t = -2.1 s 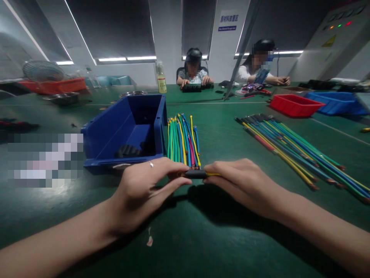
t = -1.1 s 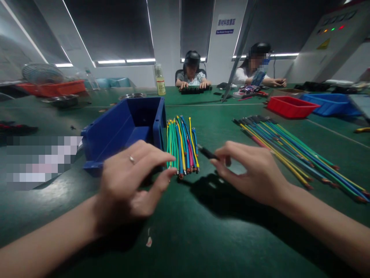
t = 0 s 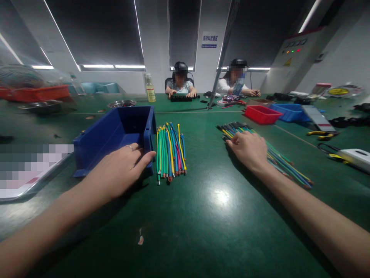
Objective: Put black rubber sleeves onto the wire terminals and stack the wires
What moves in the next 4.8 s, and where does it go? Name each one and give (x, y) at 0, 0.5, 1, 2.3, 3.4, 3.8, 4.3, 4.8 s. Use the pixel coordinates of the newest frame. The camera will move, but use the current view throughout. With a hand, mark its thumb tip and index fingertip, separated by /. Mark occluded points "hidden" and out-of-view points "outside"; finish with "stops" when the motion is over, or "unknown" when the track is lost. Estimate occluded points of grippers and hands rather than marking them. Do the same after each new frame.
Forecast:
left hand: (150, 157)/(148, 157) (150, 159)/(149, 157) (154, 159)/(142, 162) (156, 163)/(156, 161) (173, 193)/(178, 189) (174, 193)/(181, 189) (171, 191)/(180, 185) (171, 190)/(183, 182)
right hand: (228, 141)/(234, 144) (231, 139)/(238, 141) (180, 174)/(174, 155) (180, 182)/(176, 163) (185, 175)/(178, 171) (184, 189)/(178, 179) (186, 185)/(180, 177) (187, 182)/(180, 175)

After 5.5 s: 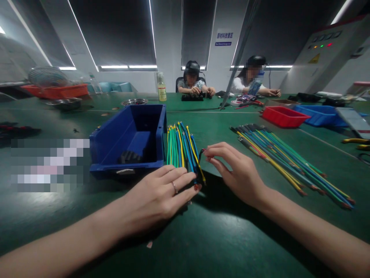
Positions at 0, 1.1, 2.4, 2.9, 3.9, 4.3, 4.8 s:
short red wire: (204, 152) (204, 159) (208, 175) (207, 172) (199, 185) (204, 180) (205, 185)
black rubber sleeve: hidden (169, 176) (175, 181) (178, 176) (185, 186) (190, 181) (194, 184)
left hand: (186, 198)/(200, 188) (180, 181)/(177, 173) (174, 184)/(181, 179) (176, 179)/(184, 172) (186, 193)/(193, 168) (176, 182)/(181, 183) (183, 187)/(177, 191)
right hand: (211, 162)/(203, 160) (220, 146)/(219, 145) (214, 177)/(207, 172) (212, 176)/(208, 171) (205, 188)/(202, 188) (208, 182)/(204, 179) (205, 187)/(195, 176)

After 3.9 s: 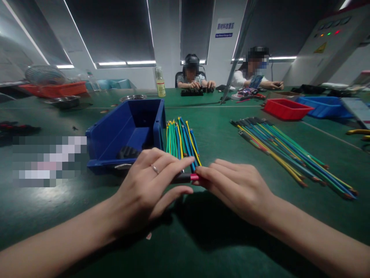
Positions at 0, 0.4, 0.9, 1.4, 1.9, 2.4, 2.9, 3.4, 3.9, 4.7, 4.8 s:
short red wire: (197, 178) (202, 173) (203, 178) (206, 172) (209, 167) (210, 171) (232, 144) (245, 143) (252, 141) (253, 147) (253, 147)
black rubber sleeve: (182, 178) (187, 173) (191, 176) (191, 173) (193, 168) (185, 165) (221, 137) (237, 139) (242, 136) stops
left hand: (184, 186)/(190, 161) (174, 175)/(179, 176) (181, 180)/(175, 184) (176, 175)/(177, 185) (174, 173)/(175, 178) (169, 165)/(171, 166) (165, 156)/(168, 149) (154, 139)/(149, 138) (162, 149)/(147, 158) stops
right hand: (203, 180)/(201, 180) (207, 174)/(203, 172) (203, 179)/(193, 169) (204, 175)/(191, 166) (209, 169)/(201, 166) (204, 174)/(201, 171) (228, 143)/(236, 152) (242, 143)/(251, 149) (244, 141)/(253, 146) (203, 164)/(191, 149) (204, 162)/(192, 149)

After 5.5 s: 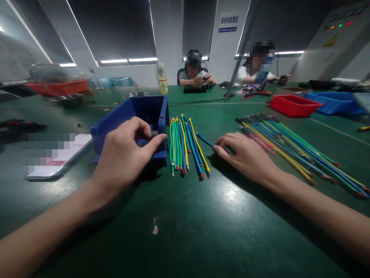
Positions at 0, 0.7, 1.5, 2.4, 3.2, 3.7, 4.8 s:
short blue wire: (210, 144) (222, 147) (213, 151) (207, 163) (206, 161) (210, 159) (213, 164)
black rubber sleeve: (153, 134) (173, 147) (179, 152) (183, 163) (184, 163) (186, 156) (198, 165)
left hand: (163, 137)/(149, 137) (173, 158)/(173, 144) (175, 163)/(182, 152) (182, 171)/(190, 161) (181, 170)/(189, 160) (180, 166)/(183, 147) (183, 172)/(188, 159)
right hand: (215, 150)/(217, 153) (221, 150)/(224, 148) (220, 156)/(214, 154) (216, 167)/(209, 167) (212, 162)/(206, 163) (214, 162)/(211, 163) (211, 171)/(204, 160)

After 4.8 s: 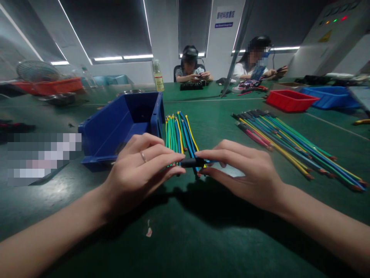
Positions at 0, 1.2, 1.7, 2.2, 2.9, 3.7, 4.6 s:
short blue wire: (208, 162) (208, 160) (206, 155) (206, 154) (198, 167) (198, 175) (201, 173)
black rubber sleeve: (193, 163) (193, 160) (194, 156) (199, 156) (198, 167) (193, 175) (193, 172)
left hand: (177, 171)/(182, 157) (173, 166)/(178, 161) (170, 166)/(172, 165) (173, 164)/(175, 163) (176, 170)/(177, 174) (181, 176)/(183, 184) (178, 173)/(182, 177)
right hand: (206, 169)/(198, 157) (206, 163)/(197, 161) (208, 159)/(199, 157) (211, 158)/(203, 157) (207, 174)/(196, 165) (202, 179)/(191, 172) (203, 180)/(189, 164)

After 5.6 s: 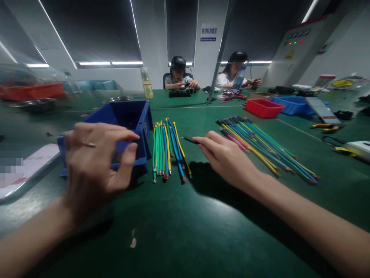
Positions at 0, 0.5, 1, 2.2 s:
short blue wire: (201, 144) (217, 140) (217, 148) (232, 141)
black rubber sleeve: (191, 141) (206, 138) (208, 141) (226, 136)
left hand: (132, 152)/(134, 141) (133, 147)/(136, 148) (132, 155)/(135, 158) (132, 152)/(129, 161)
right hand: (202, 149)/(193, 142) (216, 143)/(211, 138) (217, 148)/(215, 146) (233, 145)/(239, 146)

